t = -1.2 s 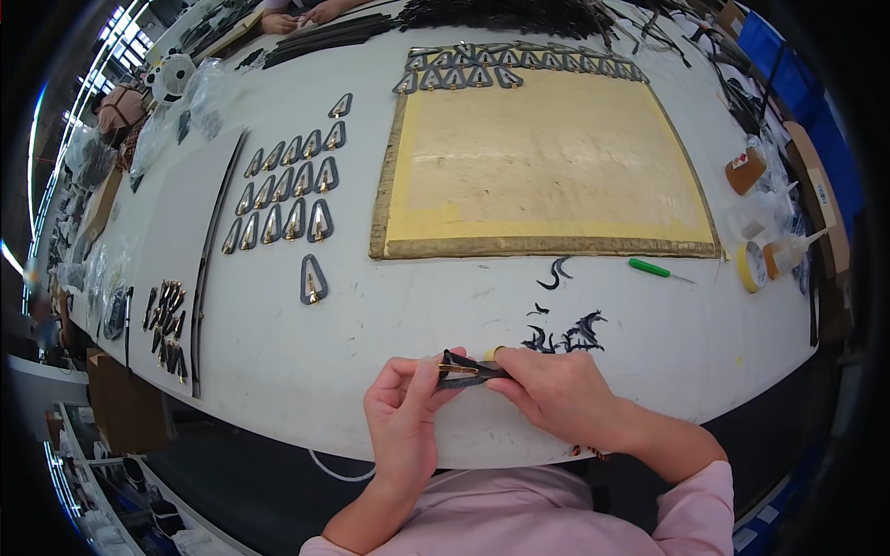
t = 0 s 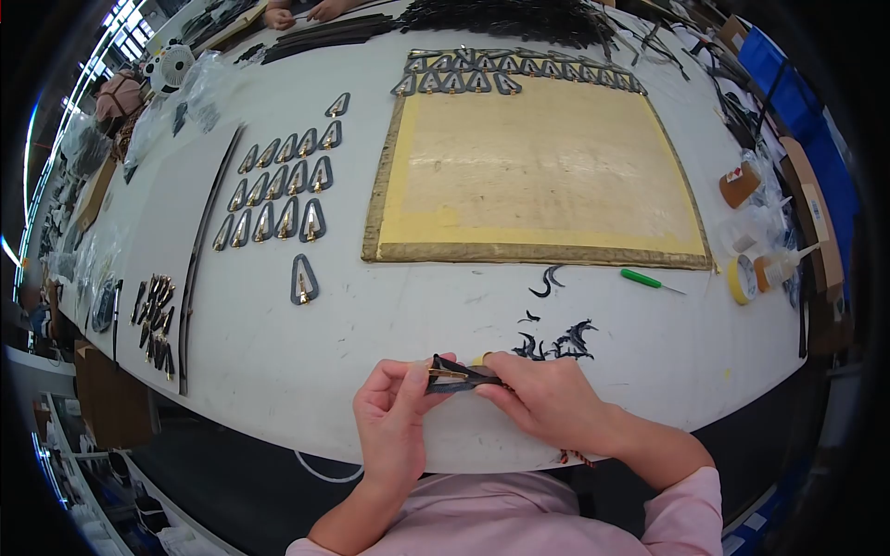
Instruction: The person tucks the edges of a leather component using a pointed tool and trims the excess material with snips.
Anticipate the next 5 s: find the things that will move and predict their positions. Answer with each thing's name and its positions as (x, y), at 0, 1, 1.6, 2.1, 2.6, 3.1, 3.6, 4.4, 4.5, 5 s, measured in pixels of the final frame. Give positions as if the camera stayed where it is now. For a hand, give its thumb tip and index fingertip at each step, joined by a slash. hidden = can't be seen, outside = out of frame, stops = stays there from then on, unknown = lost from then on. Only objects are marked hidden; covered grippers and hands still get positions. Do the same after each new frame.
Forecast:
triangular dark leather piece with gold hardware: (452, 375) (452, 377) (454, 377) (454, 378) (453, 377) (450, 377) (448, 377) (421, 368) (424, 369) (450, 374)
metal thread snips with braided cord: (488, 375) (490, 377) (490, 375) (492, 374) (491, 375) (489, 375) (487, 376) (511, 358) (510, 359) (491, 374)
left hand: (414, 364)/(425, 375) (415, 367)/(426, 376) (414, 366)/(424, 377) (416, 368)/(426, 377) (413, 367)/(426, 378) (413, 369)/(426, 377) (415, 369)/(426, 375) (386, 360)/(397, 366) (389, 360)/(400, 366) (413, 364)/(421, 372)
right hand: (482, 393)/(496, 376) (483, 395)/(498, 378) (483, 393)/(495, 375) (485, 394)/(498, 377) (487, 393)/(499, 378) (485, 392)/(493, 375) (485, 393)/(494, 377) (498, 380)/(507, 361) (497, 380)/(505, 361) (487, 391)/(501, 373)

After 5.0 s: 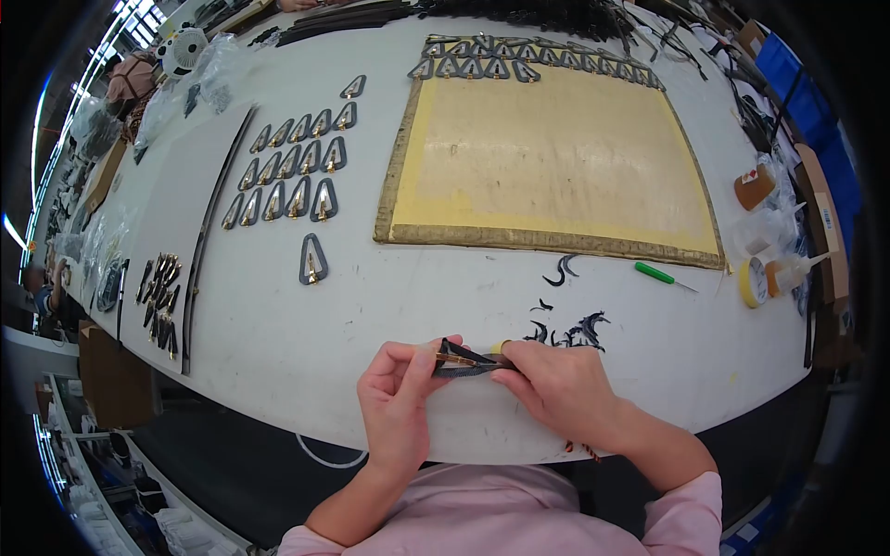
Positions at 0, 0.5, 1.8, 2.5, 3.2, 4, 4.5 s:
triangular dark leather piece with gold hardware: (460, 360) (460, 362) (462, 364) (451, 358) (456, 361) (456, 376) (483, 378)
metal thread snips with braided cord: (502, 361) (493, 364) (489, 368) (576, 321) (567, 327) (726, 318) (553, 386)
left hand: (422, 347)/(430, 357) (426, 350)/(436, 359) (426, 350)/(439, 359) (412, 345)/(425, 352) (422, 350)/(432, 352) (429, 359)/(434, 367) (445, 363)/(452, 375)
right hand: (497, 379)/(512, 361) (489, 378)/(509, 366) (496, 381)/(513, 372) (554, 322)/(581, 333) (547, 339)/(574, 340) (711, 312)/(721, 324) (540, 406)/(557, 378)

